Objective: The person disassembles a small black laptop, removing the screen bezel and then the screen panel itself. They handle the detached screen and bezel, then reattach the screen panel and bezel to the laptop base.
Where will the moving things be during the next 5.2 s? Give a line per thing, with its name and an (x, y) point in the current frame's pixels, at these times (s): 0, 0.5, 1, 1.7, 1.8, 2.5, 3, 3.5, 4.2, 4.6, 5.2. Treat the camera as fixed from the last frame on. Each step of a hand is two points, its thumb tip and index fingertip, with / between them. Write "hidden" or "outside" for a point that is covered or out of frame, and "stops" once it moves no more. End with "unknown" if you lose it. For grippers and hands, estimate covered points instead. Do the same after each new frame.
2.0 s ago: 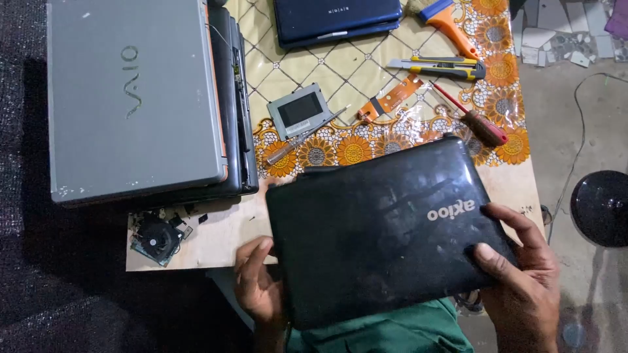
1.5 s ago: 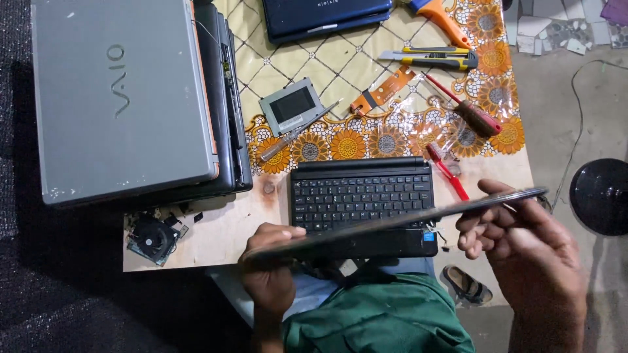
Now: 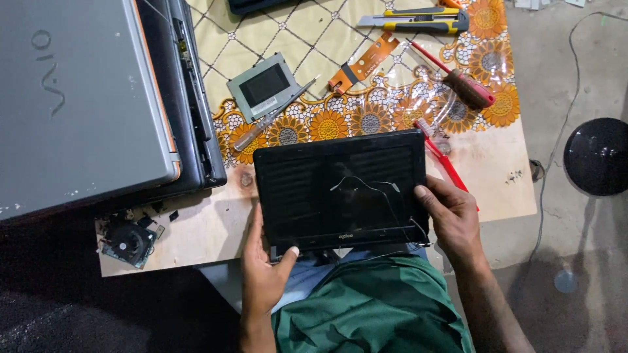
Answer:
black laptop lid with screen panel: (341, 192) (345, 190) (342, 191) (340, 190) (339, 191) (338, 190) (344, 197) (346, 206) stops
black plastic screen bezel: (341, 192) (345, 190) (342, 191) (340, 190) (339, 191) (338, 190) (344, 197) (346, 206) stops
left hand: (296, 248)/(257, 204) (287, 255)/(267, 211) (288, 255)/(267, 216) (292, 255)/(251, 219) (291, 255)/(251, 219) (290, 250)/(258, 218) (281, 247)/(260, 220) (284, 252)/(265, 226) (271, 254)/(261, 233) (271, 259)/(269, 239) (264, 250)/(255, 232)
right hand: (420, 191)/(414, 170) (414, 185)/(410, 168) (405, 185)/(415, 168) (376, 267)/(373, 202) (384, 252)/(364, 220) (389, 283)/(373, 255) (372, 309)/(370, 307) (381, 321)/(350, 300) (409, 226)/(414, 208) (403, 215)/(426, 182) (442, 194)/(461, 183)

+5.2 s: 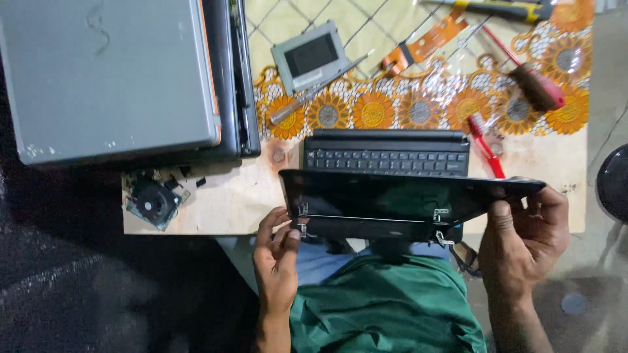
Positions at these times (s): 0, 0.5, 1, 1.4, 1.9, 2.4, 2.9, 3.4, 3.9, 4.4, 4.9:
black laptop lid with screen panel: (392, 201) (406, 202) (413, 216) (421, 227) (417, 234) (417, 242) (421, 242) (421, 242) (413, 239) stops
black plastic screen bezel: (392, 201) (406, 202) (413, 216) (420, 229) (417, 236) (416, 245) (420, 247) (420, 248) (412, 244) stops
left hand: (295, 232)/(287, 212) (303, 219)/(297, 201) (300, 232)/(289, 195) (296, 233)/(299, 209) (300, 245)/(292, 219) (306, 253)/(294, 228) (318, 255)/(293, 230) (324, 259)/(294, 230) (475, 254)/(501, 245) (489, 270)/(515, 254) (493, 257)/(507, 255)
right hand: (503, 200)/(527, 191) (520, 194)/(541, 188) (535, 217)/(542, 201) (575, 244)/(541, 219) (579, 255)/(544, 229) (573, 258)/(552, 242) (566, 262)/(597, 245) (554, 268)/(608, 245) (547, 266)/(608, 239) (546, 262)/(610, 233) (546, 262)/(614, 236)

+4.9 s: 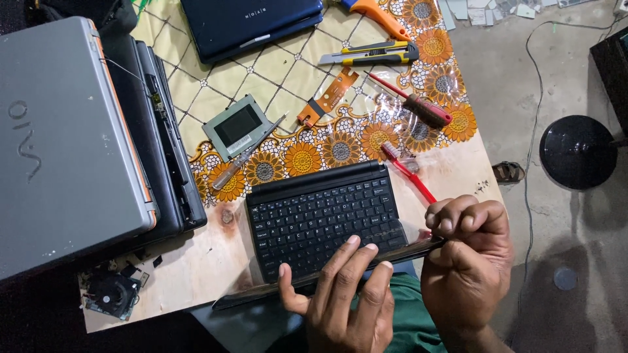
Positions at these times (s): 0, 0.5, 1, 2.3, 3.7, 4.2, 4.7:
black laptop lid with screen panel: (324, 273) (323, 270) (322, 271) (316, 260) (319, 273) (323, 264) (331, 263)
black plastic screen bezel: (324, 277) (323, 275) (322, 276) (316, 262) (319, 276) (323, 267) (331, 268)
left hand: (378, 274)/(392, 269) (374, 267)/(388, 269) (377, 261)/(386, 269) (365, 254)/(377, 247) (364, 259)/(376, 254) (352, 260)/(377, 257) (343, 275)/(315, 253)
right hand: (435, 264)/(469, 231) (434, 267)/(472, 229) (434, 263)/(462, 239) (380, 241)/(360, 240) (380, 259)/(365, 255) (397, 262)/(420, 240) (417, 243)/(435, 243)

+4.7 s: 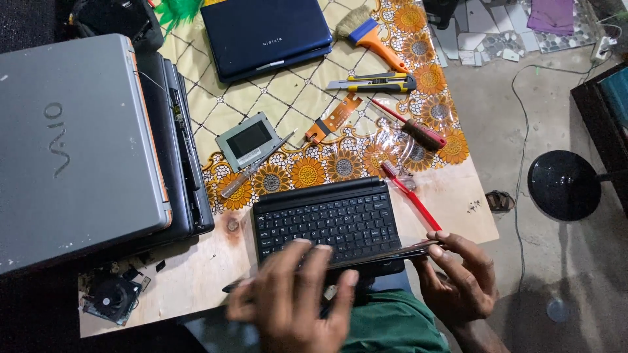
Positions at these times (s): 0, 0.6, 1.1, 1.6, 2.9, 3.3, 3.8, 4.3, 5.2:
black laptop lid with screen panel: (339, 263) (332, 263) (333, 262) (329, 261) (331, 245) (324, 224) (319, 235) (323, 240) (325, 243)
black plastic screen bezel: (339, 268) (334, 271) (335, 272) (331, 277) (339, 270) (326, 224) (320, 235) (324, 240) (329, 242)
left hand: (352, 269)/(326, 250) (274, 270)/(237, 253) (285, 268)/(232, 259) (284, 275)/(233, 254) (264, 268)/(258, 260) (261, 255)/(257, 242) (265, 276)/(253, 267) (273, 280)/(257, 271) (275, 281)/(258, 271)
right hand: (416, 250)/(433, 249) (409, 258)/(428, 250) (399, 264)/(412, 255) (394, 255)/(411, 253) (401, 249)/(413, 243) (386, 221)/(389, 199) (376, 223)/(380, 195) (379, 227)/(383, 199) (387, 231)/(388, 200)

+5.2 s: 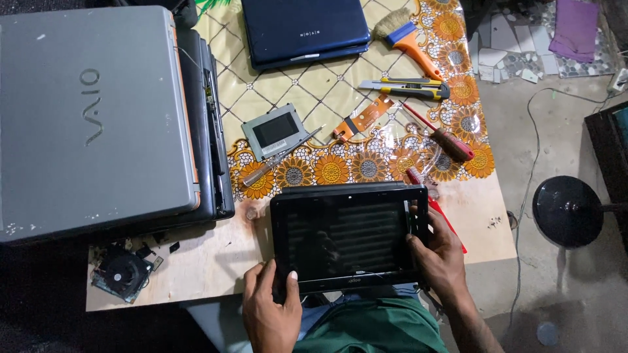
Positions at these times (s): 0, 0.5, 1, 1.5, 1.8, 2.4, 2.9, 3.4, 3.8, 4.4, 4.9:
black plastic screen bezel: (349, 241) (352, 244) (359, 244) (357, 245) (357, 244) (351, 241) (356, 236) (335, 218) (345, 219) (404, 162) (403, 165)
left hand: (291, 274)/(274, 262) (288, 275)/(274, 263) (292, 276)/(278, 263) (282, 277)/(292, 275) (283, 278)/(289, 268) (285, 269)/(285, 259) (291, 272)/(285, 262) (265, 280)/(264, 266) (270, 279)/(272, 264) (363, 307)/(393, 266) (390, 291)/(404, 275)
right hand: (411, 236)/(414, 205) (417, 239)/(423, 205) (420, 246)/(426, 209) (419, 247)/(423, 214) (420, 253)/(426, 214) (426, 245)/(429, 215) (432, 239)/(435, 211) (426, 242)/(431, 205) (426, 240)/(427, 212) (466, 221)/(469, 209) (463, 220)/(461, 208)

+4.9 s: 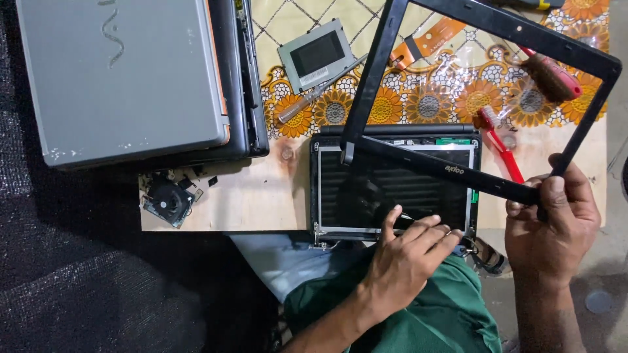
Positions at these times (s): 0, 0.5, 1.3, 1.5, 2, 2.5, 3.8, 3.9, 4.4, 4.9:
black plastic screen bezel: (479, 100) (497, 93) (511, 91) (492, 94) (413, 149) (398, 171) stops
left hand: (437, 249)/(456, 234) (433, 257)/(455, 239) (440, 288)/(448, 267) (435, 280)/(450, 270) (443, 282)/(445, 267) (436, 261)/(442, 254) (413, 272)/(419, 255) (414, 272)/(421, 258) (438, 268)/(440, 232) (437, 275)/(444, 253)
right hand: (553, 178)/(553, 161) (564, 178)/(566, 161) (576, 176)/(584, 166) (562, 175)/(570, 160) (495, 197)/(500, 181) (481, 208)/(485, 188) (482, 215)/(487, 181) (485, 217)/(492, 184) (489, 209)/(492, 180) (487, 215)/(493, 183)

